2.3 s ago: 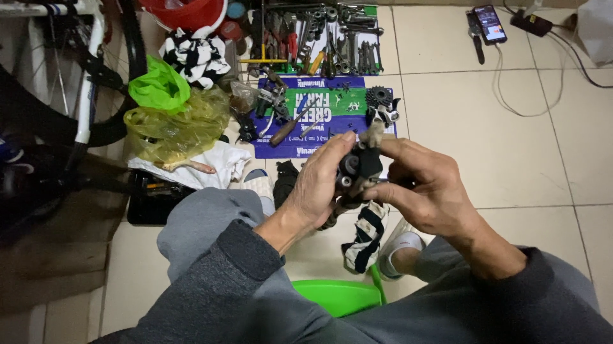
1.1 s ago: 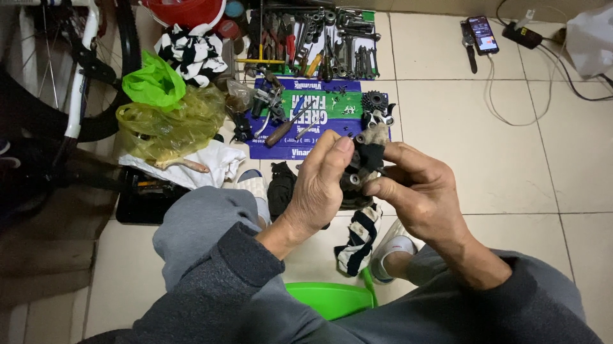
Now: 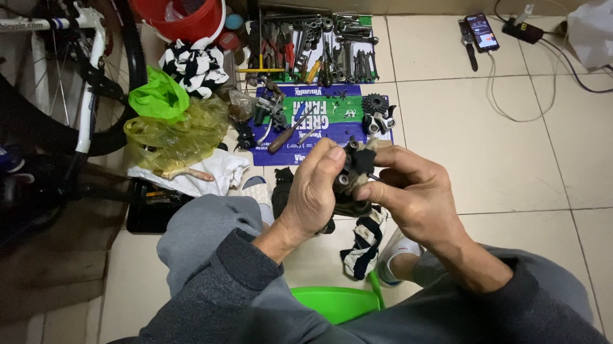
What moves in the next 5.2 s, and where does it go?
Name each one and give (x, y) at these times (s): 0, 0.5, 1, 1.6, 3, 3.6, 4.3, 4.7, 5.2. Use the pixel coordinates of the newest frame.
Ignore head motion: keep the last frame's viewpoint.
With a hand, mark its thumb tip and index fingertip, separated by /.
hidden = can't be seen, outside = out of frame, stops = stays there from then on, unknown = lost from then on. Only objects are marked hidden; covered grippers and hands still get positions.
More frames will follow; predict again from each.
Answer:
black bicycle derailleur: (349, 170) (343, 170) (344, 166) (330, 162) (343, 181) (343, 187) (348, 200) (352, 209) (358, 208)
dirty black-and-white striped rag: (363, 164) (359, 167) (361, 170) (335, 188) hidden hidden (334, 257) stops
black hex key: hidden hidden hidden (380, 153) (368, 186) (379, 188) (378, 198) stops
left hand: (339, 151)/(344, 170) (335, 148)/(339, 161) (345, 153)/(336, 160) (326, 145)/(322, 153) (358, 173)/(335, 172) (365, 184)/(348, 168) (368, 219)/(374, 182) (370, 233)/(367, 193) (371, 234)/(371, 193)
right hand: (352, 191)/(356, 156) (362, 195)/(364, 156) (364, 169)/(368, 166) (394, 162)/(376, 146) (376, 191)/(375, 187) (379, 197)/(377, 193) (383, 203)/(383, 203) (382, 211)/(383, 207) (380, 206)/(379, 205)

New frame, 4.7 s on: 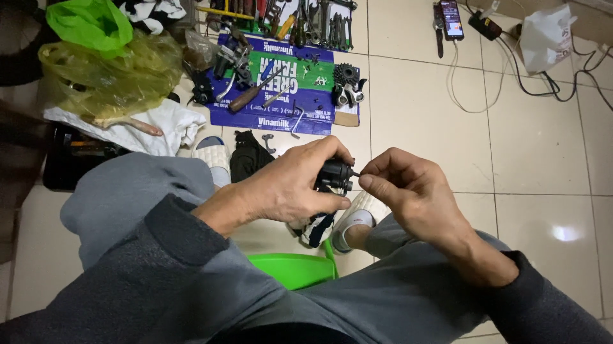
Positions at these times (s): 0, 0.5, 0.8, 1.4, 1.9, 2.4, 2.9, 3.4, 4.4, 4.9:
black bicycle derailleur: (332, 178) (337, 177) (343, 179) (346, 180) (345, 187) (349, 197) (349, 200) (348, 164) (347, 155) (348, 161)
black hex key: (357, 174) (357, 172) (367, 175) (369, 178) (371, 187) (371, 188) (368, 190) (374, 163) (386, 167) (373, 174)
left hand: (349, 203)/(349, 162) (348, 204)/(353, 162) (350, 200)/(358, 162) (351, 200)/(355, 159) (361, 219)/(361, 180) (357, 212)/(360, 182) (362, 215)/(363, 183) (366, 194)/(366, 140) (356, 120)/(368, 137) (352, 126)/(336, 112)
right hand: (362, 182)/(362, 178) (360, 177)/(359, 175) (376, 185)/(368, 184) (376, 183)/(364, 181) (386, 185)/(379, 191) (378, 186)/(365, 195) (373, 189)/(361, 198) (385, 166)/(379, 175) (347, 189)/(378, 127) (344, 195)/(366, 130)

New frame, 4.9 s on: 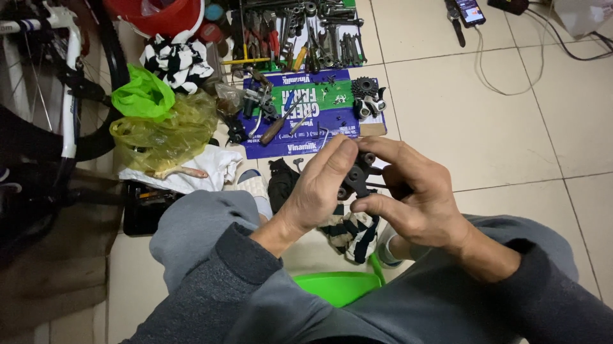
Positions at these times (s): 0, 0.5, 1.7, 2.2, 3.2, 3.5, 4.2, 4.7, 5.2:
black bicycle derailleur: (354, 176) (351, 174) (348, 168) (353, 159) (352, 168) (351, 173) stops
left hand: (348, 145)/(342, 131) (347, 149)/(344, 170) (343, 147)/(336, 165) (385, 216)/(361, 119) (370, 200)/(356, 142) (369, 197)/(353, 160) (380, 196)/(357, 161) (376, 190)/(354, 163) (373, 190)/(355, 167)
right hand: (354, 209)/(363, 145) (349, 206)/(358, 145) (356, 192)/(354, 139) (364, 180)/(363, 130) (360, 186)/(356, 145) (357, 181)/(355, 148) (361, 179)/(364, 163) (357, 173)/(364, 159) (354, 182)/(357, 161)

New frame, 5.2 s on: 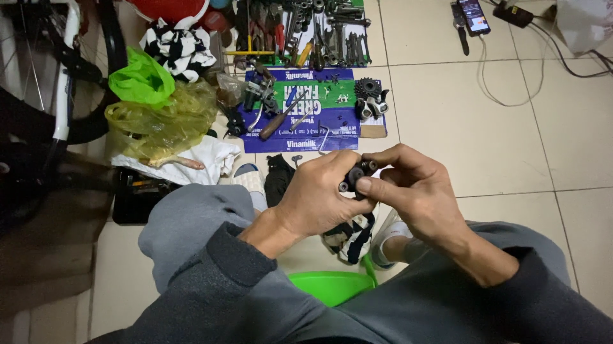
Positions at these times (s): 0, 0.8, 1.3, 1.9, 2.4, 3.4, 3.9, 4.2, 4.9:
black bicycle derailleur: (355, 177) (356, 170) (356, 171) (359, 171) (360, 172) (366, 196) (373, 199) (372, 185) (371, 176)
black hex key: hidden (375, 170) (372, 173) (370, 175) (370, 174) (365, 199) (373, 206) (373, 196) (376, 187)
left hand: (378, 192)/(361, 168) (371, 169)/(357, 153) (362, 173)/(349, 156) (355, 170)/(347, 156) (359, 173)/(349, 159) (357, 189)/(358, 181) (362, 193)/(363, 185) (359, 177)/(358, 170) (356, 170)/(355, 162)
right hand: (360, 182)/(364, 162) (383, 172)/(385, 154) (382, 176)/(387, 161) (380, 178)/(386, 161) (383, 176)/(390, 158) (375, 210)/(362, 214) (385, 218)/(374, 203) (382, 198)/(383, 187) (380, 193)/(378, 193)

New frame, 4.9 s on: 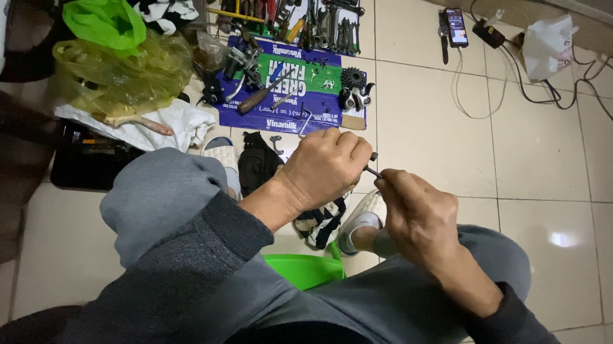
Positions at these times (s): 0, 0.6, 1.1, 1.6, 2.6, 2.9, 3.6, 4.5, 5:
black bicycle derailleur: (370, 161) (360, 160) (360, 158) (363, 155) (364, 155) (367, 162) (371, 181) (369, 162) (368, 165)
black hex key: (374, 173) (374, 162) (380, 160) (384, 156) (380, 156) (380, 163) (378, 186) (383, 165) (383, 164)
left hand: (355, 154)/(356, 146) (359, 169)/(353, 153) (362, 165)/(353, 152) (375, 167)/(361, 153) (373, 159)/(364, 131) (374, 161)/(359, 153) (361, 178)/(360, 173) (374, 170)/(359, 157) (376, 181)/(360, 157)
right hand: (378, 179)/(376, 179) (384, 169)/(373, 174) (393, 168)/(382, 172) (398, 164)/(387, 171) (392, 163)/(383, 173) (390, 171)/(384, 186) (397, 190)/(393, 194) (393, 173)/(389, 187) (393, 170)/(388, 183)

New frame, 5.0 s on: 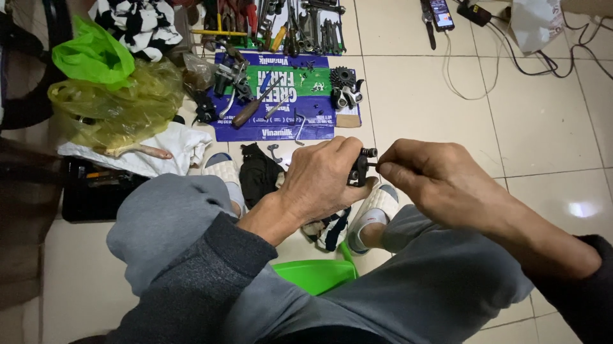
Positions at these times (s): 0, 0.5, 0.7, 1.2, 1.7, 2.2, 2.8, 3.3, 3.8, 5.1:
black hex key: (374, 164) (387, 167) (392, 168) (412, 149) (405, 153) (398, 158) (390, 169) (386, 164) (384, 168) hidden
left hand: (371, 182)/(352, 159) (380, 201)/(375, 147) (381, 201)/(372, 148) (386, 193)/(368, 145) (387, 192)/(369, 140) (375, 139)/(385, 136) (362, 133)/(382, 135) (360, 126)/(380, 129) (358, 130)/(378, 132) (350, 137)/(373, 135)
right hand: (384, 170)/(381, 183) (398, 171)/(394, 187) (407, 172)/(396, 181) (410, 168)/(413, 161) (388, 172)/(388, 157) (369, 181)/(401, 126) (368, 185)/(377, 129) (360, 180)/(383, 131) (362, 175)/(367, 156) (368, 172)/(365, 159)

